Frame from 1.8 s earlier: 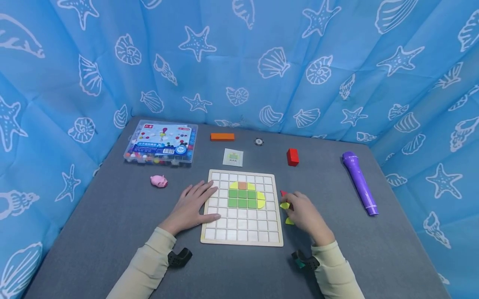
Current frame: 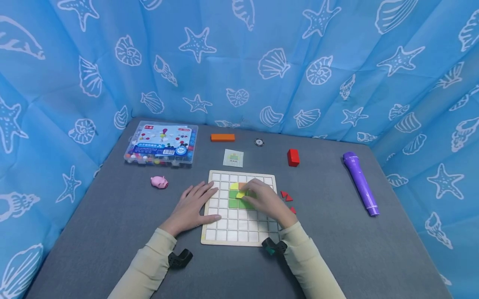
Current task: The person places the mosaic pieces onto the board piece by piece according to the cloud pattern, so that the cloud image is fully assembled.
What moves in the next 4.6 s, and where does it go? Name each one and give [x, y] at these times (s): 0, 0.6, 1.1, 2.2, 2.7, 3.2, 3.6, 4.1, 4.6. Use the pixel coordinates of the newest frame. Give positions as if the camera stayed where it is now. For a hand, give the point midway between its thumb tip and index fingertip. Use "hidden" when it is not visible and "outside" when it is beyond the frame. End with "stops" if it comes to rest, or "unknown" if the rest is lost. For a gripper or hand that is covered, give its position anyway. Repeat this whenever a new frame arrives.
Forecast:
yellow quarter-circle mosaic piece: [240, 195] [227, 195] stops
right hand: [246, 196] [233, 195] [229, 195] [227, 196] [239, 194] [291, 212] [292, 220] stops

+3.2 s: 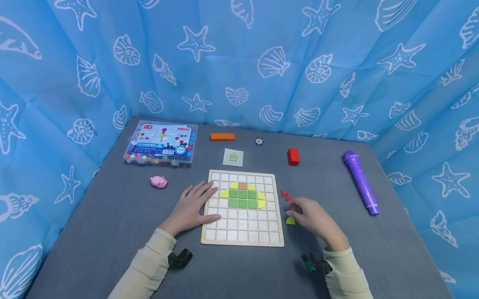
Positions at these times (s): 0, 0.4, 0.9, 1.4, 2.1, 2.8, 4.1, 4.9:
yellow quarter-circle mosaic piece: [290, 221] [290, 219] [289, 216] [287, 216] [266, 197] [238, 199] [224, 203] [224, 203]
right hand: [291, 211] [292, 220] [290, 216] [291, 217] [270, 200] [242, 201] [226, 205] [226, 205]

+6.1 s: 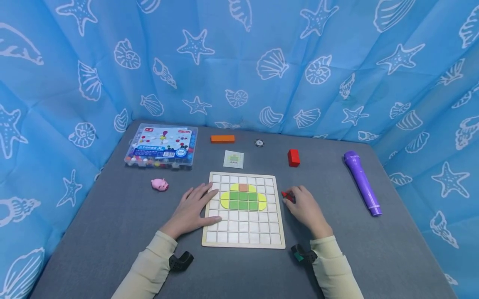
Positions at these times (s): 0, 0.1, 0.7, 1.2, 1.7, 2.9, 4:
red triangle mosaic piece: [284, 194] [284, 194] [283, 195] [265, 197] [240, 213] [233, 216] [234, 217]
right hand: [290, 197] [290, 197] [289, 196] [270, 199] [244, 215] [237, 219] [272, 203]

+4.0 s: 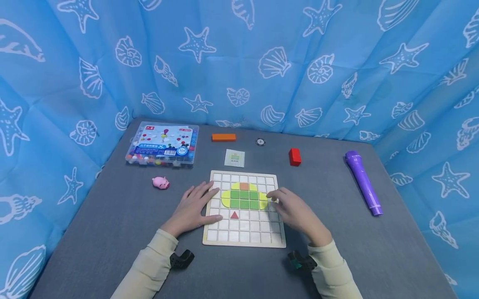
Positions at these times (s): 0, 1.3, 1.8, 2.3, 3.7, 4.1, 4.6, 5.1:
red triangle mosaic piece: hidden [289, 197] [287, 194] [286, 195] [243, 216] stops
right hand: [273, 202] [293, 196] [290, 196] [288, 194] [247, 215] stops

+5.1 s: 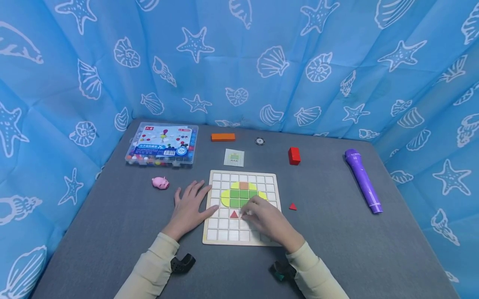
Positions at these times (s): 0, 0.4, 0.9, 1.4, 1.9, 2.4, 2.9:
red triangle mosaic piece: [293, 207] [293, 207] [293, 206] [293, 206] [292, 206] [281, 206] [261, 214]
right hand: [247, 216] [271, 203] [297, 203] [297, 207] [297, 208] [288, 206] [267, 213]

